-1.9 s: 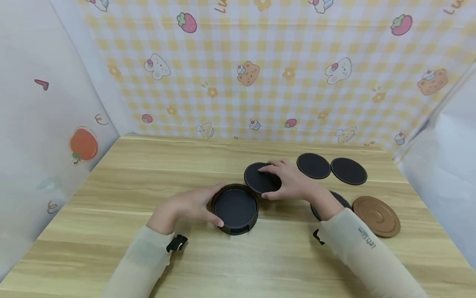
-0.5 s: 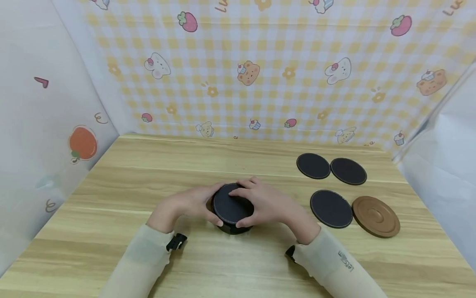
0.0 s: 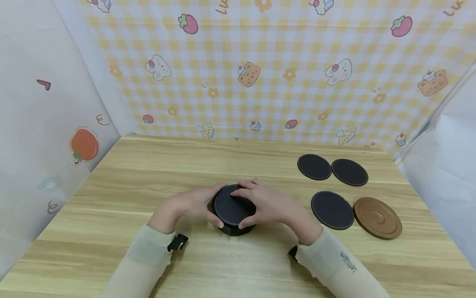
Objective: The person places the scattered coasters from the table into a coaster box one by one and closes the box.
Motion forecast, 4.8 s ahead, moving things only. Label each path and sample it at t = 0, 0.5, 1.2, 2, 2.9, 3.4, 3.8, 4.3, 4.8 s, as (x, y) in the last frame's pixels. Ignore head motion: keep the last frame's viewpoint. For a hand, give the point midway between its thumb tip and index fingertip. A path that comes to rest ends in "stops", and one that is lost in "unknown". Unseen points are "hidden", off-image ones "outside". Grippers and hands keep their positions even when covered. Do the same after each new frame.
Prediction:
round black coaster: (332, 210) (332, 210) (332, 210) (332, 209) (332, 210) (328, 208) (320, 206) (309, 205) (296, 203)
right hand: (232, 212) (246, 209) (304, 206) (330, 218) (331, 219) (327, 217) (320, 215) (309, 213) (297, 211)

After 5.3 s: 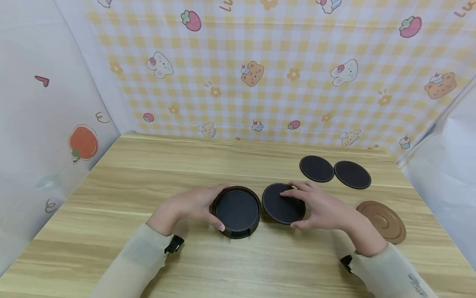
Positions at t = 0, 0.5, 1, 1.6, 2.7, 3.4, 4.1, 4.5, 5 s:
round black coaster: (283, 204) (263, 202) (245, 207) (238, 207) stops
right hand: (284, 211) (264, 211) (245, 216) (237, 216) (251, 211) (281, 201) (301, 183) (304, 176) (307, 170)

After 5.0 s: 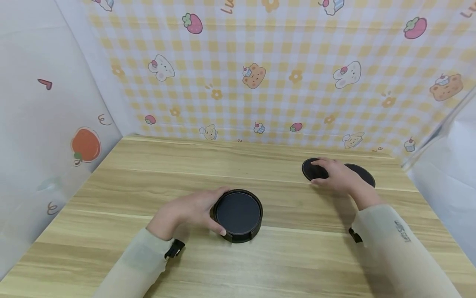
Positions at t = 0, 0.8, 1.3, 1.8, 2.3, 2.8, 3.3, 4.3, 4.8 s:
round black coaster: (318, 171) (319, 171) (319, 171) (319, 172) (318, 175) (319, 177) (313, 179) (281, 187) (260, 199)
right hand: (310, 173) (313, 174) (312, 174) (312, 174) (313, 178) (313, 181) (309, 185) (277, 193) (256, 206)

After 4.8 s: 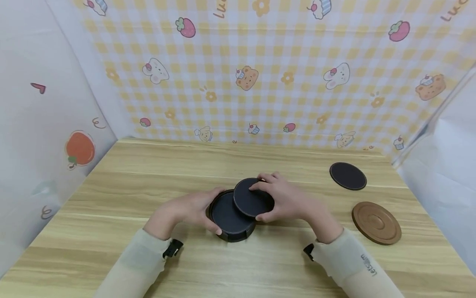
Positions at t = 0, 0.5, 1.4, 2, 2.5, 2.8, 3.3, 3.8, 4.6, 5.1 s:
round black coaster: (254, 198) (237, 208) (232, 211) stops
right hand: (251, 205) (234, 216) (229, 221) (231, 219) (236, 219) (248, 214) (283, 202) (311, 192) (335, 176) (347, 175)

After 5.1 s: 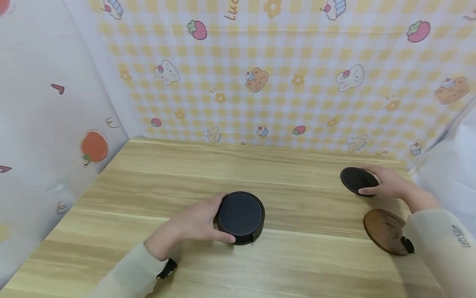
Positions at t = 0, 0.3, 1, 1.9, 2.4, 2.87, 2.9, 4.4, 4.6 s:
round black coaster: (360, 181) (360, 182) (359, 182) (361, 184) (358, 186) (349, 186) (348, 186) (296, 198) (288, 198)
right hand: (359, 180) (360, 184) (357, 185) (359, 187) (356, 189) (346, 190) (346, 190) (296, 204) (288, 204)

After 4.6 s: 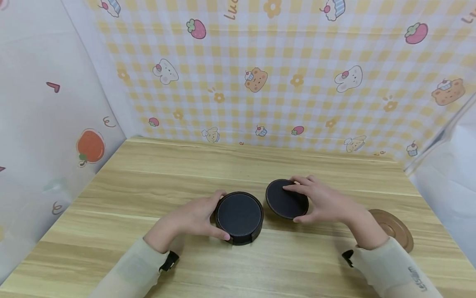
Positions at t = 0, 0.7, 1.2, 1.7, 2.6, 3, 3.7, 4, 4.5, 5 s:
round black coaster: (287, 199) (258, 206) (242, 211) stops
right hand: (287, 205) (257, 213) (241, 218) (238, 220) (238, 220) (243, 218) (280, 216) (303, 217) (348, 215) (378, 227)

